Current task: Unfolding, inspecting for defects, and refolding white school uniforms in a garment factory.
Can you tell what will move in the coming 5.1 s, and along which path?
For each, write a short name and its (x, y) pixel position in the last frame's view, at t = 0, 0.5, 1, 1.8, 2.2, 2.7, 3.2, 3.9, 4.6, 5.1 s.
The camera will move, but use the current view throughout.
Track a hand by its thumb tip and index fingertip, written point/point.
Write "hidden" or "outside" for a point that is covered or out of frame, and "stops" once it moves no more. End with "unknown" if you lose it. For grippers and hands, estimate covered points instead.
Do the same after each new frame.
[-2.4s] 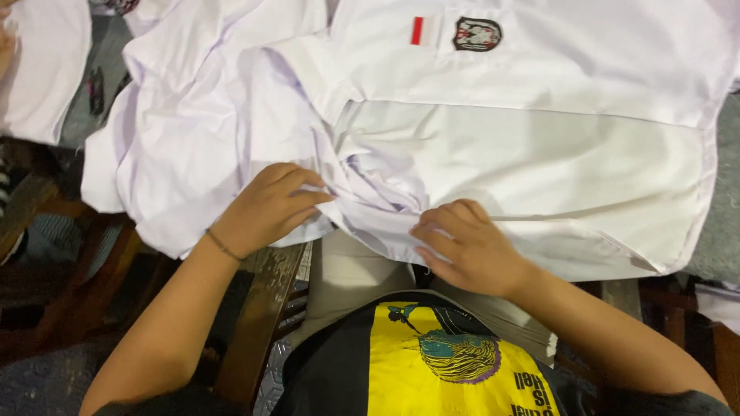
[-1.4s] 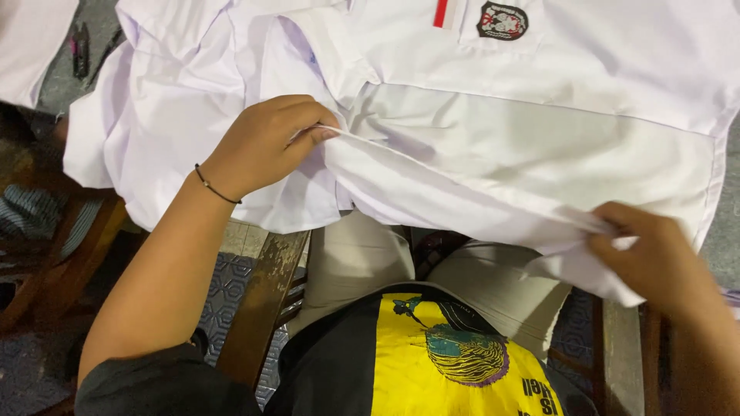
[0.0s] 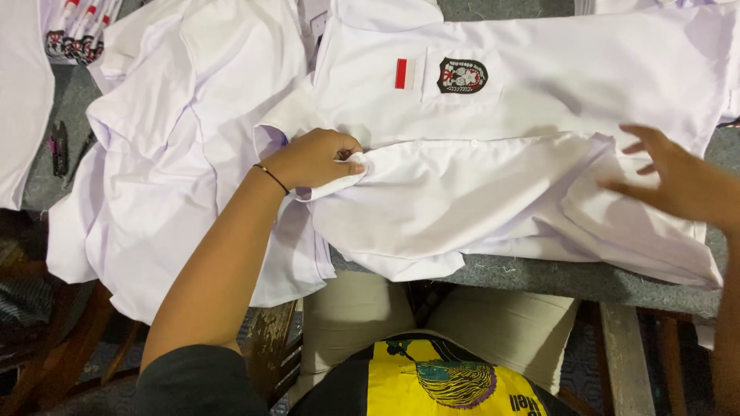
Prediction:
left hand: (360, 170)/(356, 169) (360, 176)/(350, 175) (365, 177)/(376, 170) (359, 175)/(362, 171) (360, 169)/(363, 184) stops
right hand: (601, 189)/(622, 127) (679, 201)/(673, 205) (613, 151)/(610, 139) (385, 166)/(385, 166) (384, 157)/(386, 158) (389, 167)/(389, 169) (379, 162)/(380, 167) (391, 180)/(387, 159) (389, 183)/(384, 183) (382, 167)/(376, 169)

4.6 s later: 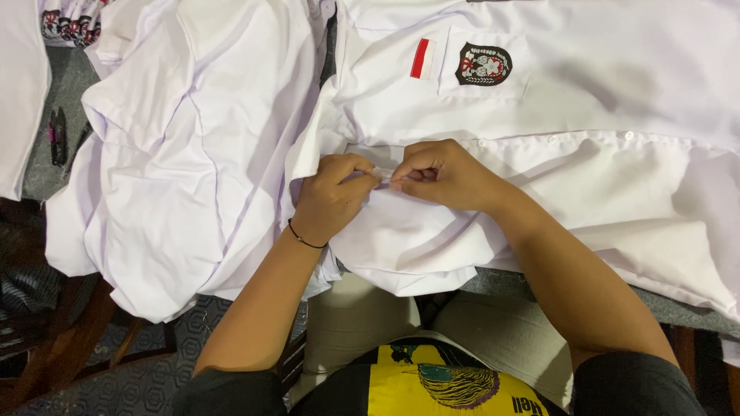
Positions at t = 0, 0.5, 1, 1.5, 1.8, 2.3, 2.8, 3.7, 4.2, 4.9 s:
right hand: (398, 187)/(394, 188) (391, 169)/(385, 171) (396, 184)/(390, 177) (400, 164)/(406, 170) (413, 158)/(418, 166) (407, 180)/(405, 178) (406, 193)/(404, 192) (403, 176)/(400, 177) (398, 184)/(390, 188) (396, 185)/(390, 190)

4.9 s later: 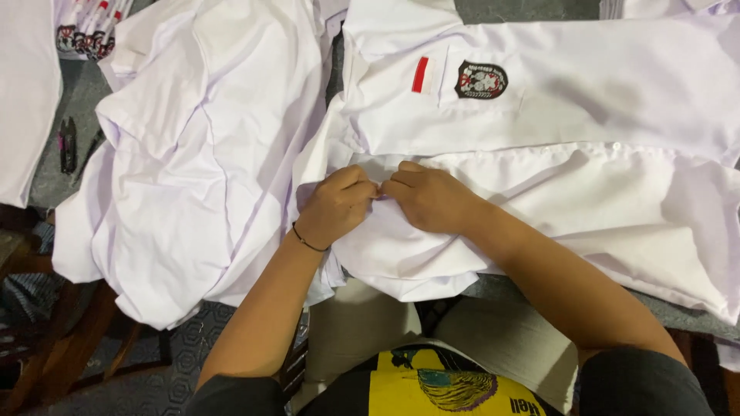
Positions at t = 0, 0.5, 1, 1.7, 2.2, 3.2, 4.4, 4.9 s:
left hand: (366, 183)/(368, 201) (377, 178)/(370, 197) (384, 185)/(380, 196) (383, 186)/(379, 195) (371, 183)/(374, 200) (364, 182)/(373, 198) (388, 199)/(391, 192) (374, 176)/(376, 168)
right hand: (398, 193)/(392, 198) (402, 188)/(399, 186) (416, 193)/(422, 189) (397, 182)/(394, 182) (403, 191)/(395, 183) (396, 196)/(388, 192) (413, 164)/(411, 164) (409, 181)/(412, 165)

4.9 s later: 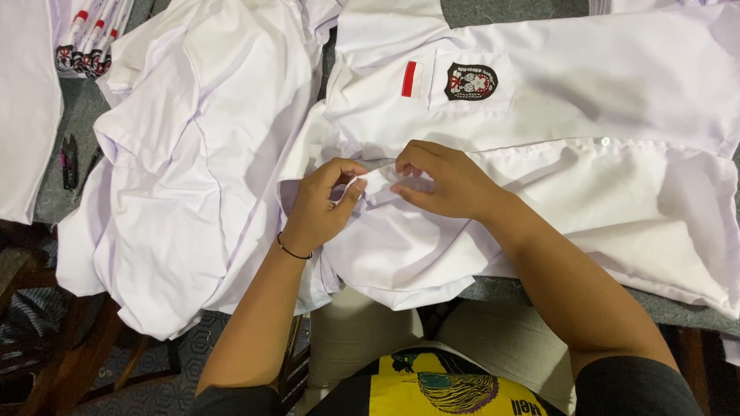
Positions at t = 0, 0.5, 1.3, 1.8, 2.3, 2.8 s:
left hand: (363, 181)/(365, 173) (369, 188)/(364, 172) (368, 186)/(370, 191) (374, 191)/(384, 189) (377, 195)/(373, 192) (371, 192)/(370, 191)
right hand: (398, 185)/(401, 170) (394, 187)/(396, 186) (446, 226)/(432, 220) (396, 182)/(395, 173) (388, 192)/(398, 203) (393, 200)/(394, 205)

